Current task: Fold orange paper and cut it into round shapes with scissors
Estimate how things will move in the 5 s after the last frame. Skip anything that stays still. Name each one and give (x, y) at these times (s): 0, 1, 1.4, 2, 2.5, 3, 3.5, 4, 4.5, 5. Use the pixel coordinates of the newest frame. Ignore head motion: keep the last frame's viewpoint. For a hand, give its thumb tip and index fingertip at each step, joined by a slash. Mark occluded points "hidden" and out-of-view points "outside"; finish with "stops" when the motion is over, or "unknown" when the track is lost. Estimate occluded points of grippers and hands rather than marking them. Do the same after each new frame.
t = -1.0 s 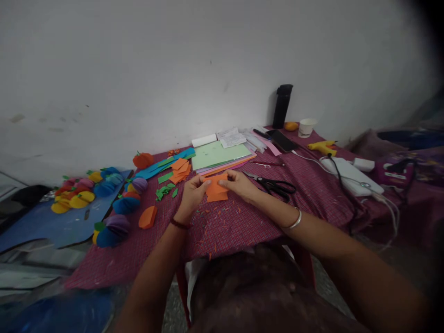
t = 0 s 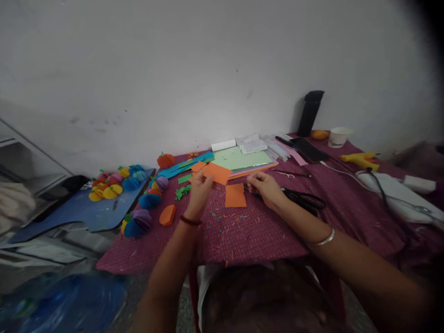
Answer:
orange paper piece: (216, 173) (201, 165) stops
orange paper piece: (235, 195) (249, 187) (257, 184) (250, 190) (253, 187) (254, 182) (252, 180) (251, 184) (250, 189) (254, 191)
left hand: (214, 175)/(212, 176) (233, 187)/(235, 189) (243, 200)/(250, 196) (235, 190)/(232, 195) (235, 189)/(232, 195) (232, 187)/(230, 193) (232, 187)/(230, 194) (236, 188)/(233, 180) (237, 191)/(235, 199) (238, 192)/(233, 203)
right hand: (246, 177)/(251, 181) (245, 180)/(245, 181) (246, 178)/(248, 181) (243, 192)/(240, 192) (244, 181)/(245, 184) (248, 177)/(251, 180) (249, 175)/(254, 180) (247, 179)/(252, 183) (245, 184)/(247, 188) (243, 185)/(247, 185)

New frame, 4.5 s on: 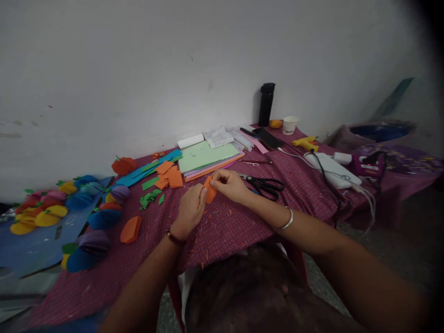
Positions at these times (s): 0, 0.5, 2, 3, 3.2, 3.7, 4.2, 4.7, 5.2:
stack of folded orange papers: (171, 178) (171, 178) (171, 178) (171, 178) (171, 178) (171, 178) (175, 170) (175, 177) (195, 168)
left hand: (206, 190)/(205, 199) (207, 191)/(203, 203) (219, 199)/(216, 201) (207, 189)/(204, 189) (203, 187)/(198, 192) (146, 163)/(141, 169) (178, 178)/(174, 179) (178, 175)/(173, 168) (161, 159)/(159, 157)
right hand: (212, 182)/(215, 185) (210, 183)/(215, 182) (209, 184)/(216, 185) (209, 180)/(216, 182) (202, 193)/(209, 198) (204, 199)/(211, 203) (205, 198)/(208, 203) (202, 181)/(198, 180) (191, 163)/(188, 163)

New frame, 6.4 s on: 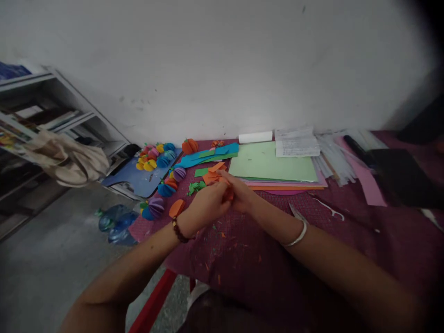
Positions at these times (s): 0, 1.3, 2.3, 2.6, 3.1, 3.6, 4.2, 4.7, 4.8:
stack of folded orange papers: (228, 191) (235, 202) (236, 206) (237, 206) (233, 210) (235, 209) (228, 207) (236, 208) (235, 209)
left hand: (227, 199)/(227, 196) (235, 188)/(234, 189) (211, 173)/(211, 171) (211, 173)/(211, 171) (226, 200)/(234, 195) (211, 179)/(213, 170) (218, 195)/(223, 192) (220, 178)/(220, 171) (215, 174)/(213, 168)
right hand: (218, 174)/(216, 176) (240, 184)/(232, 185) (231, 199)/(231, 189) (232, 198)/(231, 189) (233, 190)/(226, 192) (228, 202)/(227, 191) (232, 190)/(225, 191) (229, 199)/(230, 188) (228, 199)/(229, 189)

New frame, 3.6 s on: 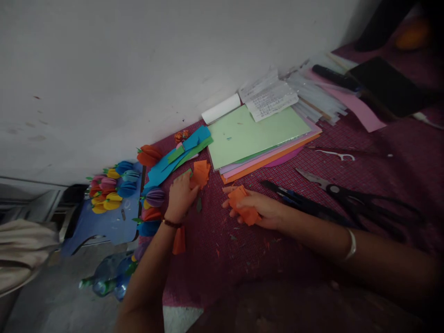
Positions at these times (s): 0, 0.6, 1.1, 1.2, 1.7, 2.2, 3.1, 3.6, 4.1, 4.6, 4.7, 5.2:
stack of folded orange papers: (243, 205) (238, 211) (245, 205) (245, 206) (246, 204) (249, 222) (245, 210) (245, 207) (244, 204) (243, 219) (243, 217) (237, 213)
left hand: (197, 184)/(193, 171) (222, 209)/(225, 200) (208, 179)/(203, 171) (199, 177)/(192, 170) (192, 181)/(190, 179) (232, 204)/(239, 201) (199, 167)/(198, 157) (209, 174)/(198, 162) (200, 175)/(202, 171) (235, 205)/(246, 196) (235, 200)/(241, 188) (195, 177)/(199, 176)
right hand: (235, 206)/(225, 191) (231, 187)/(223, 193) (235, 202)/(226, 186) (234, 202)/(226, 187) (234, 198)/(228, 187) (232, 208)/(222, 206) (235, 205)/(225, 191) (236, 205)/(226, 190) (235, 199)/(226, 191) (231, 196)/(224, 204) (232, 207)/(225, 208) (234, 212)/(225, 206)

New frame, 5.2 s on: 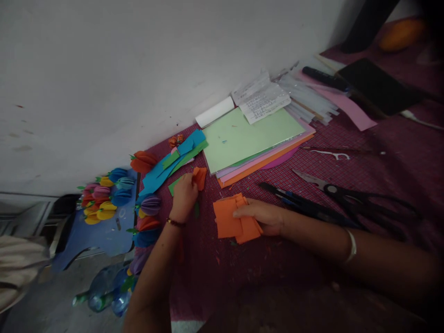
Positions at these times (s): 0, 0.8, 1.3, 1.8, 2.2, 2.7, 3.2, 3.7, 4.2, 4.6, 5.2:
stack of folded orange papers: (236, 218) (236, 215) (238, 209) (248, 218) (243, 210) (243, 209) (241, 215) (245, 217) (245, 215) (244, 208) (242, 207)
left hand: (192, 182)/(196, 181) (215, 203)/(214, 207) (219, 204)/(230, 190) (249, 226)/(245, 186) (200, 186)/(197, 172) (186, 173)/(189, 179) (234, 216)/(243, 220) (198, 179)/(198, 167) unknown
right hand: (233, 218)/(223, 212) (230, 205)/(222, 206) (231, 197)/(225, 197) (235, 210)/(226, 203) (234, 211)/(223, 199) (234, 208)/(225, 199) (234, 187)/(220, 199) (238, 214)/(220, 198) (236, 213)/(221, 201) (232, 199)/(225, 192) (232, 202)/(227, 197)

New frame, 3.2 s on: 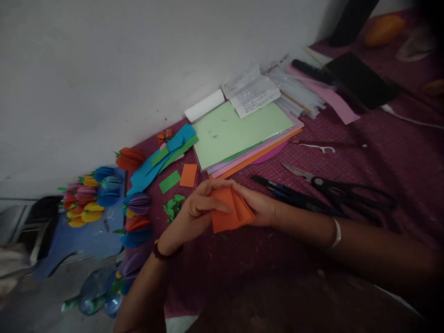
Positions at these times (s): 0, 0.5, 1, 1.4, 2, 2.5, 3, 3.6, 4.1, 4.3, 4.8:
stack of folded orange papers: (232, 210) (236, 212) (236, 210) (235, 203) (233, 202) (239, 229) (238, 220) (249, 213) (240, 215) (243, 219) (246, 239)
left hand: (225, 211)/(234, 216) (189, 176)/(189, 163) unknown
right hand: (225, 182)/(212, 195) (229, 209)/(211, 194) (228, 208)/(212, 197) (224, 195)/(217, 188) (224, 198)/(218, 193) (223, 225)/(214, 219) (222, 236)/(212, 222) (241, 222)/(232, 213) (239, 219)/(251, 215) (239, 214)/(253, 215) (241, 234)/(256, 234)

